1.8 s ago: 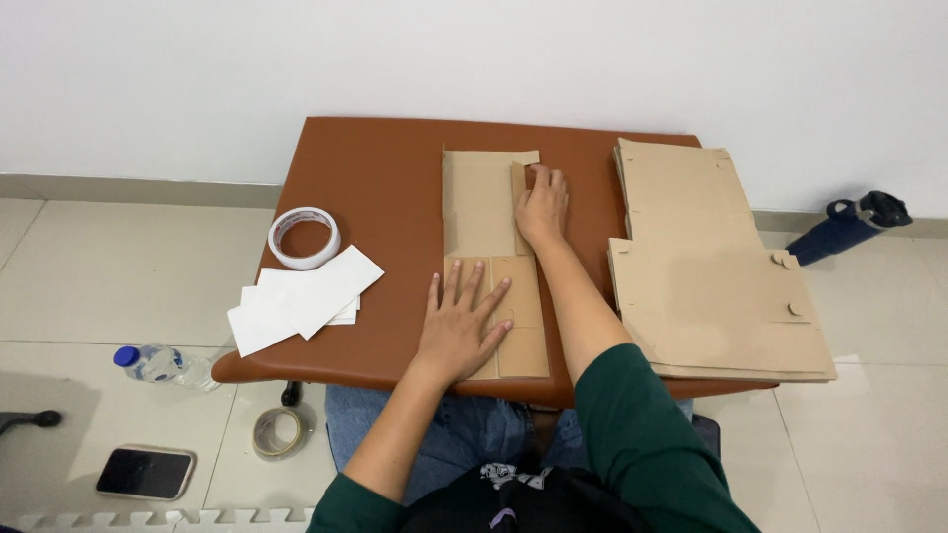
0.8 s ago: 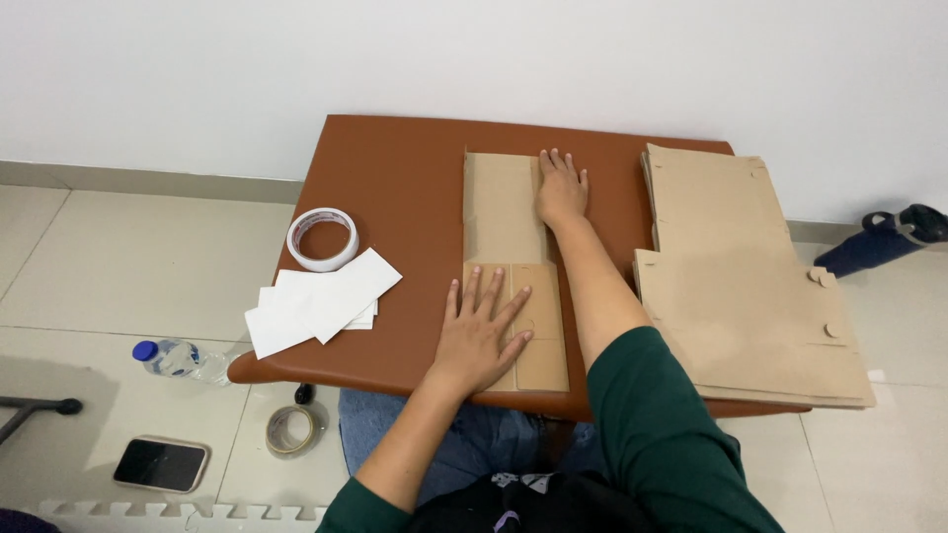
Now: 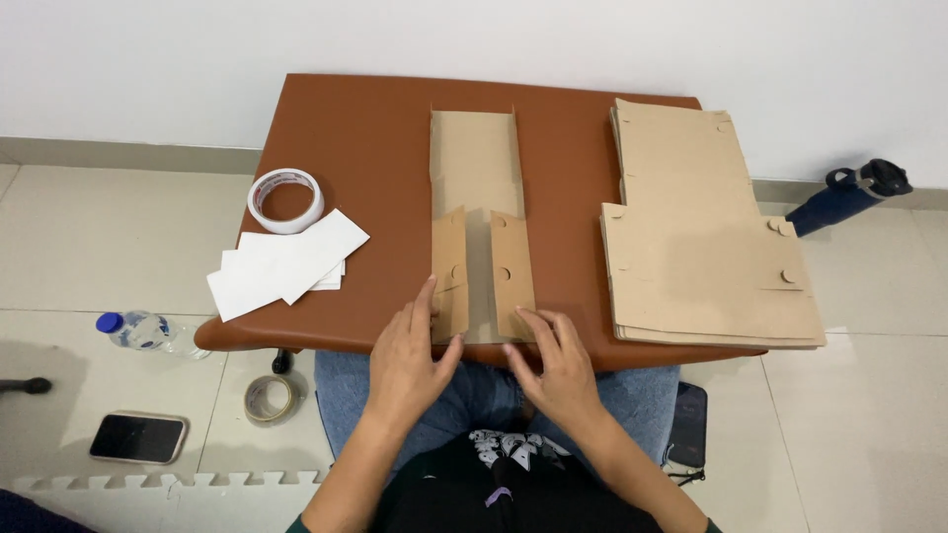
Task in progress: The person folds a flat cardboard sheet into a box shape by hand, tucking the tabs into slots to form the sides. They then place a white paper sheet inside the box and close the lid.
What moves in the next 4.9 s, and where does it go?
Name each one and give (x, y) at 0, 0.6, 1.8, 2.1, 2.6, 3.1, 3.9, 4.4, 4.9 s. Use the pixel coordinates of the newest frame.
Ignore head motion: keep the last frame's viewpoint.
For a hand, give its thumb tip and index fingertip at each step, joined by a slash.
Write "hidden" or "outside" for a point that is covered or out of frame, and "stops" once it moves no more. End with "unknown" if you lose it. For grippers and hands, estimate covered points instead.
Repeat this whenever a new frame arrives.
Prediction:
brown cardboard folding box: (480, 225) (488, 222) (475, 203) (469, 204) (462, 202) stops
left hand: (460, 340)/(433, 279) (504, 352)/(510, 305) (482, 286)/(484, 285) (490, 282)/(489, 289) (493, 282)/(493, 292) (493, 281)/(489, 294) (495, 279)/(487, 293) (492, 275)/(486, 286) (479, 287)/(494, 252)
right hand: (508, 345)/(515, 309) (569, 312)/(563, 295) (497, 274)/(501, 279) (503, 271)/(504, 277) (503, 271)/(505, 280) (501, 273)/(503, 277) (501, 271)/(503, 278) (505, 267)/(502, 283) (503, 275)/(500, 280)

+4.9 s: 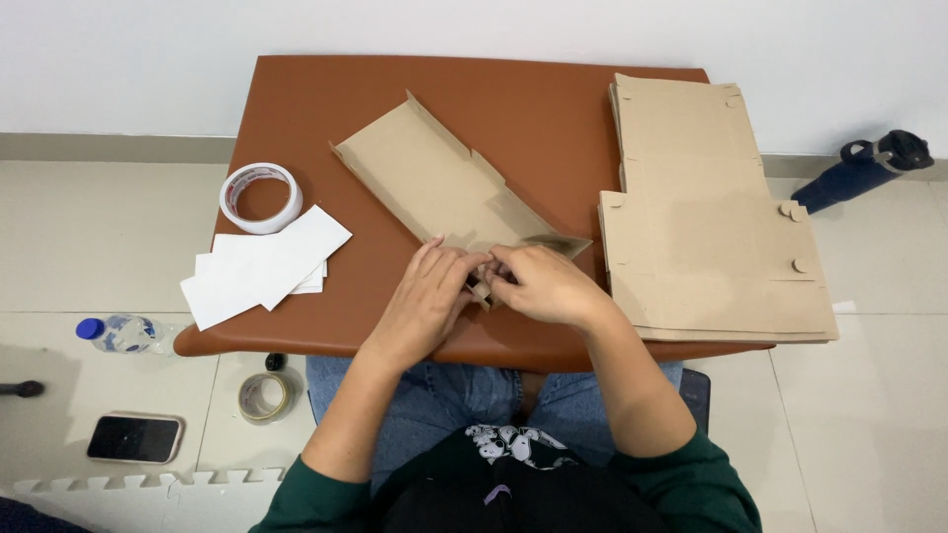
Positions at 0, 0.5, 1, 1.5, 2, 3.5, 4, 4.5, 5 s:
brown cardboard folding box: (447, 200) (446, 200) (447, 200) (463, 201) (472, 199) (453, 210) stops
left hand: (469, 292)/(483, 257) (476, 295)/(471, 281) (473, 287)/(464, 290) (424, 272)/(431, 282) (533, 321)/(524, 290) (445, 292)/(442, 300) (445, 289)/(444, 297) (463, 323)/(450, 296) (444, 318)/(444, 300)
right hand: (493, 281)/(491, 285) (495, 279)/(491, 285) (506, 271)/(495, 269) (571, 250)/(553, 224) (555, 276)/(528, 259) (459, 306)/(462, 315) (464, 308)/(465, 312) (465, 298)/(470, 310) (472, 287)/(460, 287)

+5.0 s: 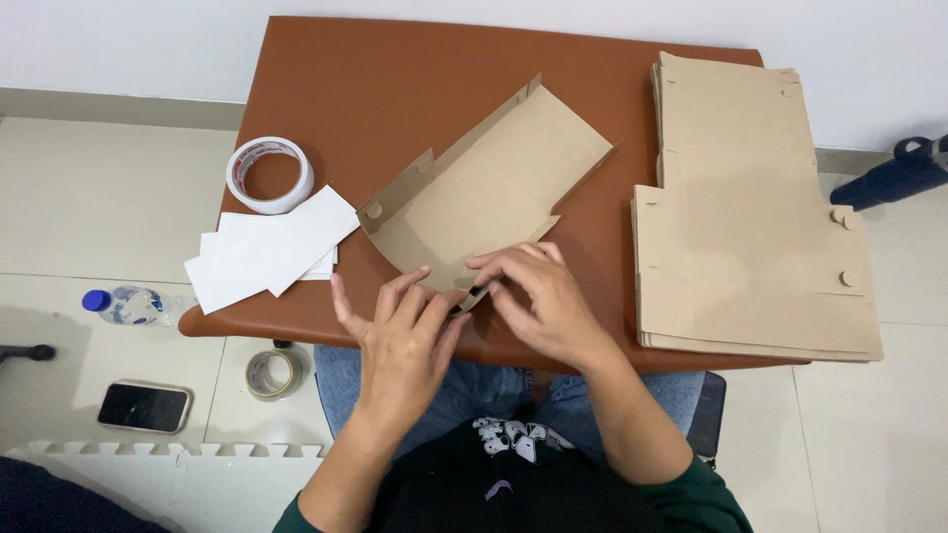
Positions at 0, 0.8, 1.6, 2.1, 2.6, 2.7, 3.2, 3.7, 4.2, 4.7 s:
left hand: (459, 315)/(460, 298) (454, 301)/(456, 294) (471, 272)/(478, 270) (486, 278)/(486, 275) (506, 271)/(498, 254) (503, 270)/(499, 259) (499, 257)/(503, 257) stops
right hand: (491, 286)/(478, 285) (459, 270)/(447, 283) (560, 221)/(548, 226) (526, 240)/(523, 249) (510, 249)/(516, 258) (511, 257)/(508, 252) (522, 268)/(531, 276) (530, 271)/(527, 281) (527, 274)/(529, 290) (529, 276)/(532, 294)

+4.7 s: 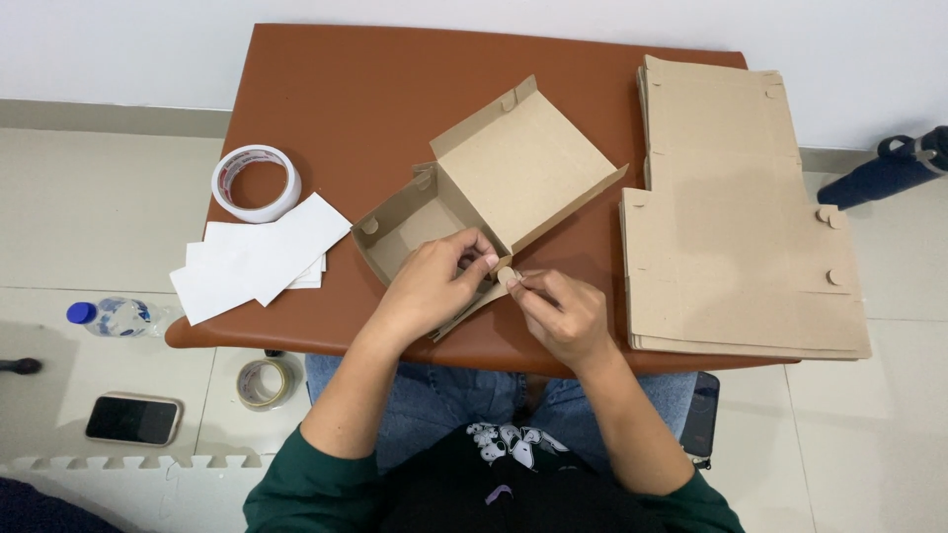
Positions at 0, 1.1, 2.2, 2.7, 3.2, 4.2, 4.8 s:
brown cardboard folding box: (476, 200) (480, 213) (489, 214) (479, 218) (469, 216) (476, 229) (485, 227)
left hand: (488, 260)/(494, 264) (493, 276)/(494, 275) (432, 230)/(437, 216) (431, 281)/(444, 271) (433, 276)/(439, 271) (468, 283)/(463, 285) (485, 279)/(479, 276)
right hand: (517, 280)/(521, 298) (514, 268)/(521, 273) (525, 270)/(526, 279) (549, 254)/(525, 230) (507, 314)/(492, 306) (490, 307)/(480, 303) (501, 306)/(502, 314)

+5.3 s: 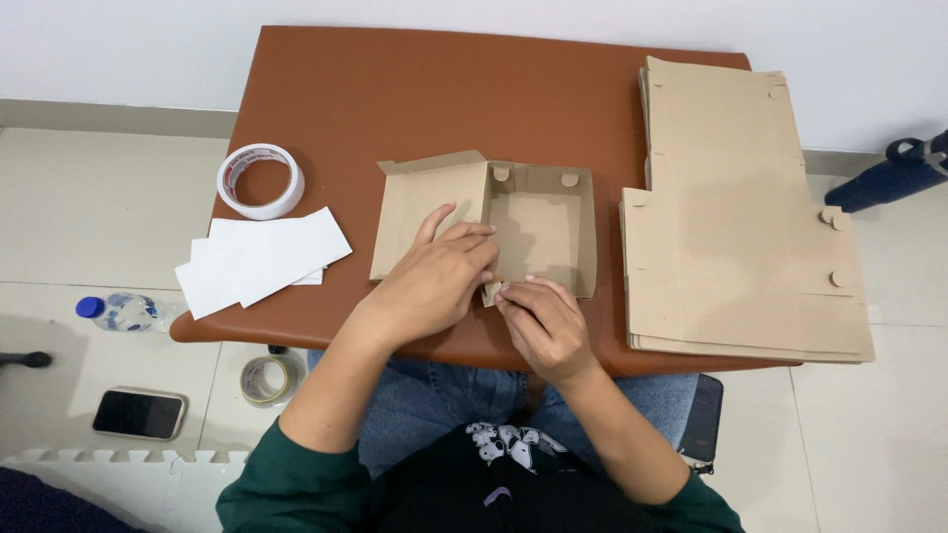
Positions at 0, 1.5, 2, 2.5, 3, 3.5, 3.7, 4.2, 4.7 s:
brown cardboard folding box: (484, 225) (470, 223) (461, 226) (463, 232) (471, 232) (479, 229) (483, 228) (487, 226) (490, 221)
left hand: (491, 277)/(488, 273) (487, 278)/(487, 275) (379, 297)/(359, 259) (415, 326)/(402, 308) (398, 312)/(404, 308) (407, 303)/(401, 304) (413, 295)/(402, 300) (432, 302)/(423, 302) (436, 323)/(433, 301)
right hand: (497, 297)/(502, 309) (505, 290)/(493, 276) (501, 286)/(490, 283) (442, 315)/(432, 310) (420, 319)/(415, 320) (421, 319)/(417, 326) (423, 314)/(421, 319) (430, 305)/(432, 315) (442, 299)/(436, 305)

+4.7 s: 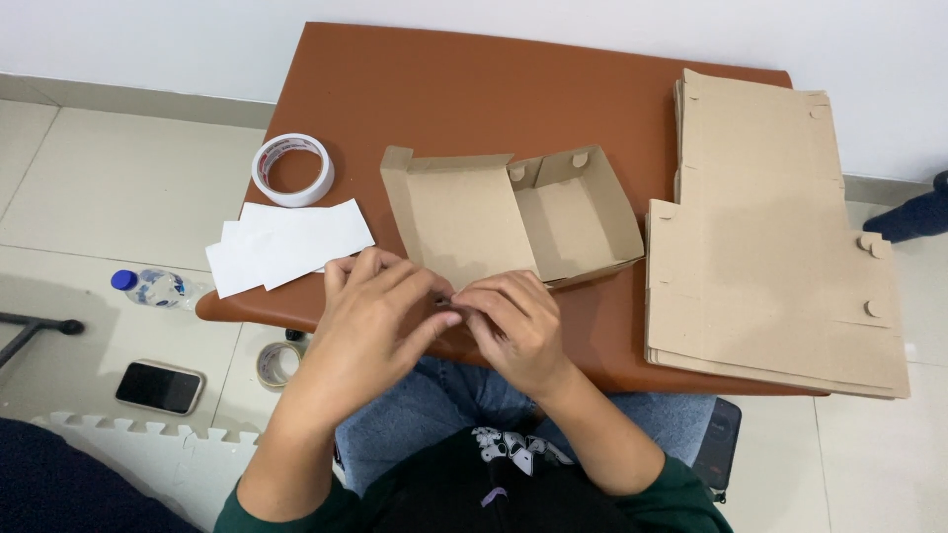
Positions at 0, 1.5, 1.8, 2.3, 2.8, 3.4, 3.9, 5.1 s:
brown cardboard folding box: (514, 224) (540, 227) (557, 225) (570, 222) (561, 221) (555, 217) (551, 218) (539, 222)
left hand: (452, 321)/(450, 300) (481, 310)/(485, 320) (524, 296)/(547, 275) (580, 322)/(575, 322) (579, 315)/(578, 325) (588, 326)/(586, 335) (584, 326)/(582, 334) (582, 321)/(578, 336)
right hand: (460, 298)/(454, 303) (668, 267)/(647, 263) (655, 314)/(629, 288) (594, 342)/(597, 341) (622, 320)/(623, 316) (606, 314)/(600, 308) (601, 316)/(593, 317) (598, 314)/(585, 311)

